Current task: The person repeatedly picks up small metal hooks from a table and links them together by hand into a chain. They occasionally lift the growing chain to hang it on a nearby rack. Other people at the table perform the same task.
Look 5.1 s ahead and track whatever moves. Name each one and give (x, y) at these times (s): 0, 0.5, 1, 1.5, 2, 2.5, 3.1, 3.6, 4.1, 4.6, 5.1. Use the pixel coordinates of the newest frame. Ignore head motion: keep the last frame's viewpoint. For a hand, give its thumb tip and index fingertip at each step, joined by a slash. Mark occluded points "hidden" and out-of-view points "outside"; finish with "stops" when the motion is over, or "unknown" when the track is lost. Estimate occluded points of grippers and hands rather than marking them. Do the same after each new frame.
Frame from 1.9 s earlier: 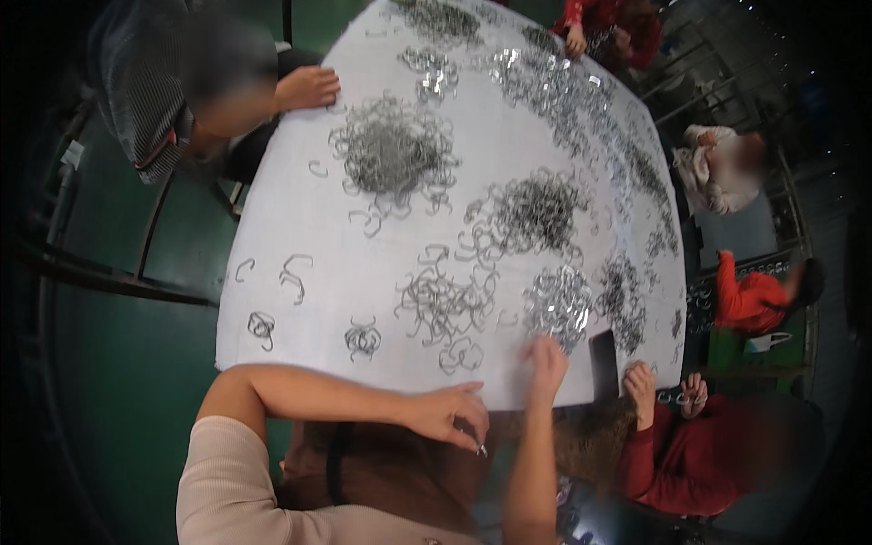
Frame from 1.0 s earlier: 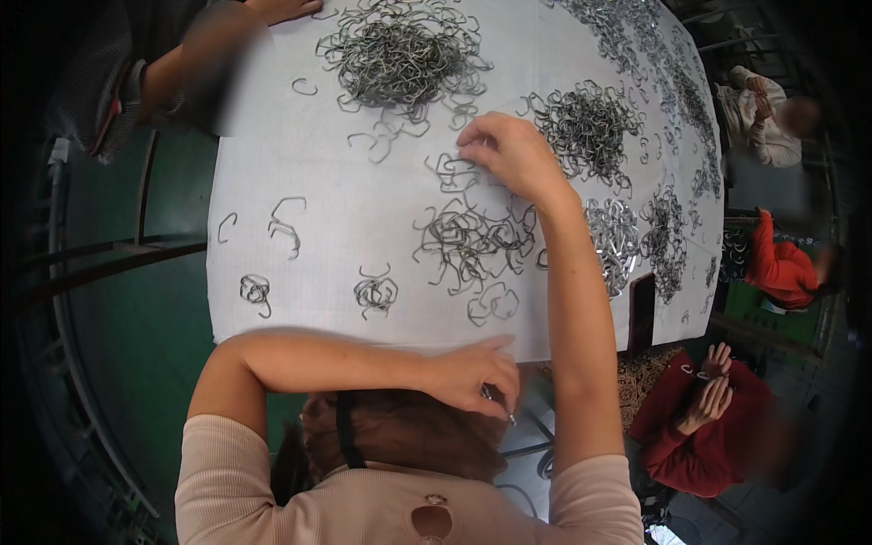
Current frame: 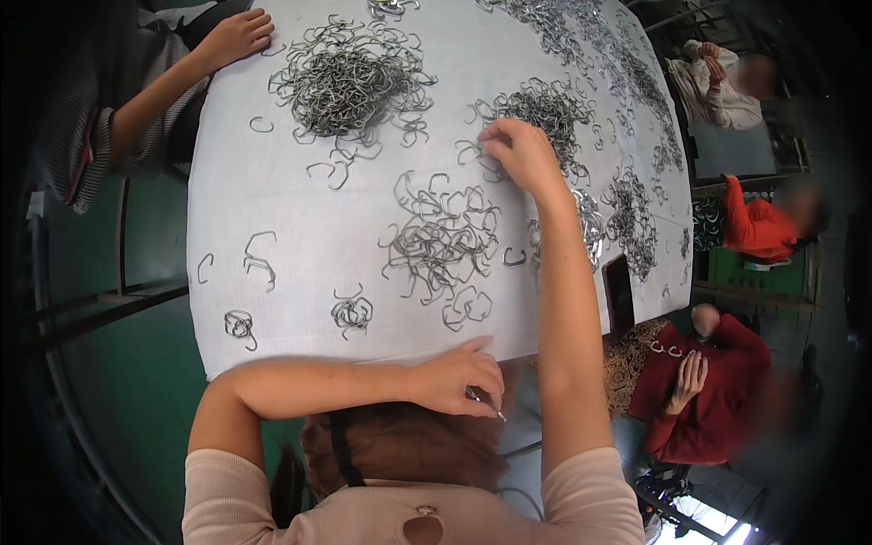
long chain of metal hooks: (485, 401) (483, 402) (478, 397) (491, 400) (517, 410) (533, 412) (535, 425) (533, 458) (524, 456) (515, 437) (515, 431)
thin wire hook: hidden (450, 199) (543, 314) (523, 413) (538, 418) (545, 416) hidden hidden hidden hidden hidden
flat shiny C-shaped piece: (512, 258) (512, 258) (512, 258) (512, 258) (512, 258) (525, 304) (556, 434) hidden hidden hidden hidden
thin wire hook: hidden hidden hidden hidden hidden hidden hidden hidden (467, 185) (548, 338) (561, 436)
left hand: (488, 416)/(489, 411) (485, 416)/(487, 410) (483, 412)/(487, 407) (493, 406)/(493, 400) (507, 292)/(515, 276) (512, 307)/(515, 292) (536, 434)/(554, 429) (516, 460)/(532, 455) (508, 460)/(523, 454) (508, 439)/(520, 435) (520, 432)/(529, 428)
right hand: (485, 149)/(485, 142) (459, 200)/(461, 190) (541, 315)/(543, 309) (523, 420)/(523, 416) (531, 426)/(534, 424) (540, 426)/(542, 422) (546, 424)/(552, 410) (480, 261)/(486, 254) (473, 184)/(479, 182) (557, 331)/(570, 308) (557, 441)/(575, 433)

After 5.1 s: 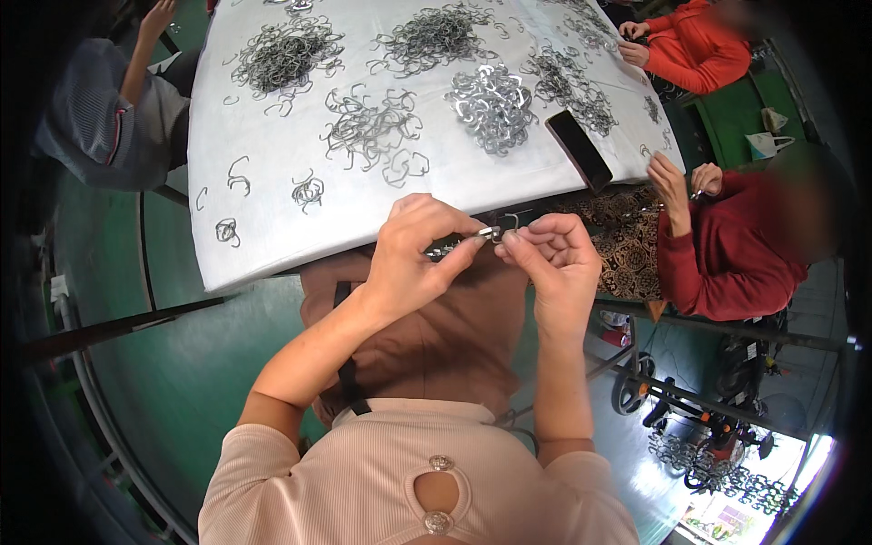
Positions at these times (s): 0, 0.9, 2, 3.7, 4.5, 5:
long chain of metal hooks: (461, 243) (466, 259) (460, 239) (729, 378) (688, 520) (706, 504)
thin wire hook: (507, 225) (432, 153) (454, 155) (454, 155) hidden hidden
left hand: (470, 245)/(473, 232) (460, 262)/(466, 253) (470, 245)/(471, 233) (488, 192)/(536, 188) (479, 182)/(487, 187) (476, 182)/(479, 186)
right hand: (510, 239)/(530, 227) (436, 155)/(444, 148) (517, 238)/(512, 231) unknown

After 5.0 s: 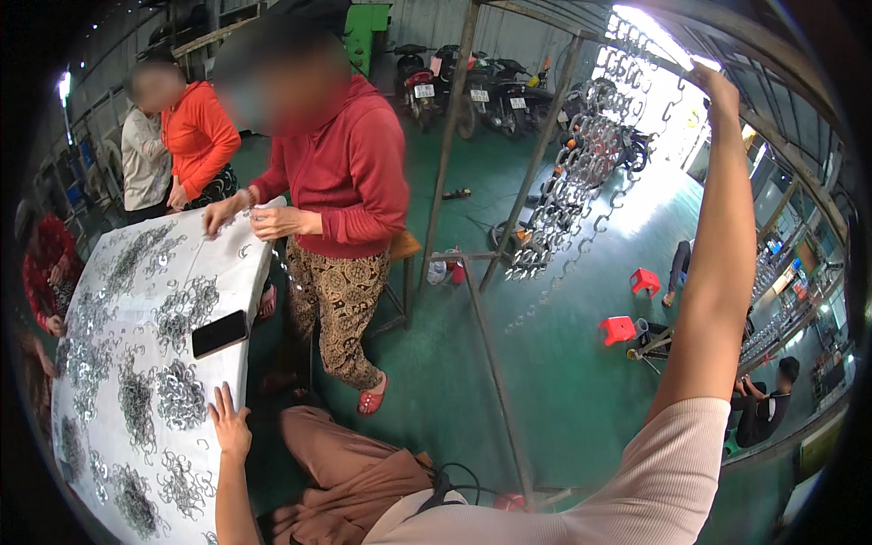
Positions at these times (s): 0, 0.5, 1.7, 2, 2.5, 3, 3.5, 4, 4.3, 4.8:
long chain of metal hooks: (613, 204) (591, 184) (563, 224) (563, 224) (563, 224) (563, 224) hidden hidden hidden hidden
short chain of metal hooks: hidden hidden (518, 295) (531, 297) (532, 308) (538, 308) (508, 312) (319, 361) (290, 380) (275, 398)
right hand: (696, 64)/(694, 68) (671, 36)/(673, 42) (546, 289)/(551, 283) (541, 283)/(547, 276) (547, 289)/(551, 291) (555, 292)/(558, 294) (532, 290)/(533, 291) (343, 325)/(343, 322) (297, 365)/(299, 358) (283, 385)/(284, 378)

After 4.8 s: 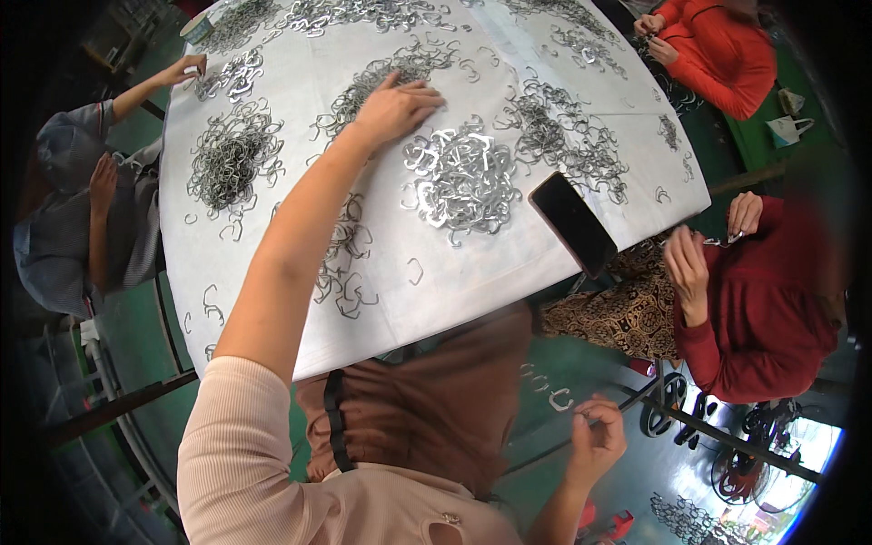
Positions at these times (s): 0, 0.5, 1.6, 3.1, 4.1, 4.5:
short chain of metal hooks: (548, 388) (527, 376) (452, 390) (415, 356) stops
left hand: (432, 113)/(442, 102) (411, 129)/(432, 118) (379, 271)/(390, 250) (412, 368)/(415, 362) stops
right hand: (575, 414)/(584, 415) (555, 402)/(567, 400) (465, 410)/(475, 411) (342, 167)/(347, 159) (317, 217)/(308, 207) (349, 163)/(335, 154)

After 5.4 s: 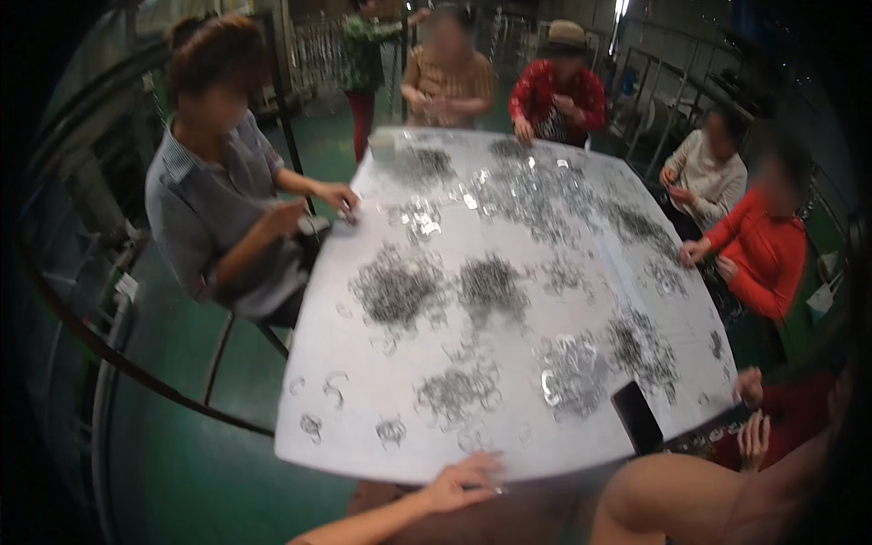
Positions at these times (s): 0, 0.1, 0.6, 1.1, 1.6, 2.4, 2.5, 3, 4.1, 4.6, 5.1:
short chain of metal hooks: (490, 489) (497, 484) (500, 488) (500, 493) (502, 493) (513, 486) (517, 488) (530, 493) (522, 485) (500, 483) (500, 490)
thin wire hook: hidden hidden hidden hidden (479, 329) (529, 489) (532, 487) hidden hidden hidden hidden
flat shiny C-shaped piece: hidden hidden hidden hidden hidden hidden hidden (536, 359) (524, 477) hidden hidden
left hand: (490, 490)/(495, 486) (496, 491)/(502, 486) (500, 494)/(506, 488) (500, 500)/(507, 493) (499, 501)/(506, 493) (507, 492)/(511, 484) (509, 494)/(514, 487) (534, 385)/(537, 364) (516, 485)/(517, 479) (502, 491)/(506, 482) (501, 495)/(503, 488)
right hand: (724, 383)/(791, 337) (735, 382)/(797, 335) (537, 312)/(536, 292) (499, 322)/(499, 316) (487, 331)/(491, 328) (533, 496)/(546, 493) (531, 496)/(544, 496) (542, 503)/(556, 508) (524, 494)/(534, 496) (547, 437)/(552, 432) (492, 341)/(493, 336)

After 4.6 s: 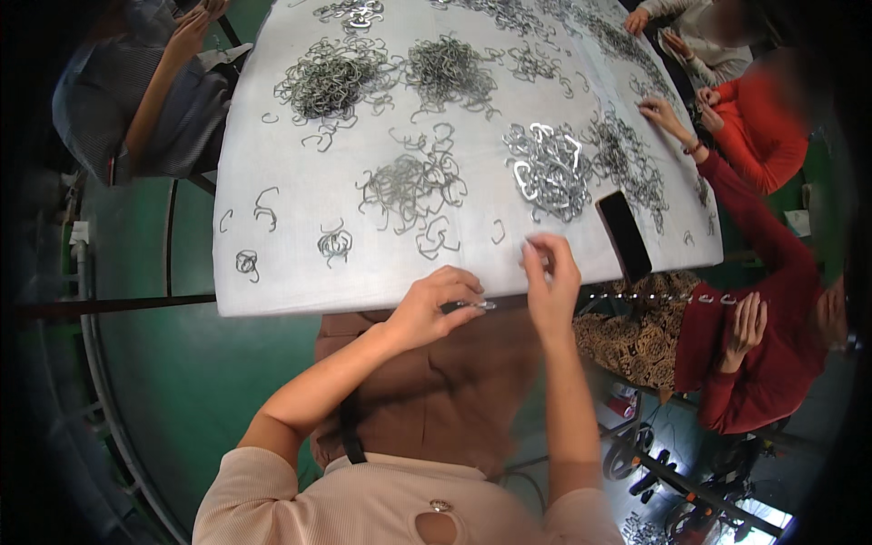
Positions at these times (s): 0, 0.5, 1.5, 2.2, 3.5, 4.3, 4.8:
short chain of metal hooks: (471, 305) (473, 313) (467, 302) (469, 307) (508, 313) (478, 318) (487, 321)
thin wire hook: hidden hidden (498, 206) (516, 273) hidden hidden hidden
flat shiny C-shaped piece: hidden hidden hidden hidden (497, 133) (483, 282) (496, 319)
left hand: (475, 315)/(479, 303) (474, 321)/(476, 311) (471, 312)/(473, 301) (474, 316)/(473, 304) (491, 130)/(489, 123) (473, 290)/(475, 275) (484, 325)/(488, 314)
right hand: (523, 246)/(529, 240) (447, 133)/(448, 129) (498, 207)/(501, 199) (521, 277)/(530, 263) (516, 329)/(530, 330) (491, 324)/(502, 324) (484, 327)/(496, 325)

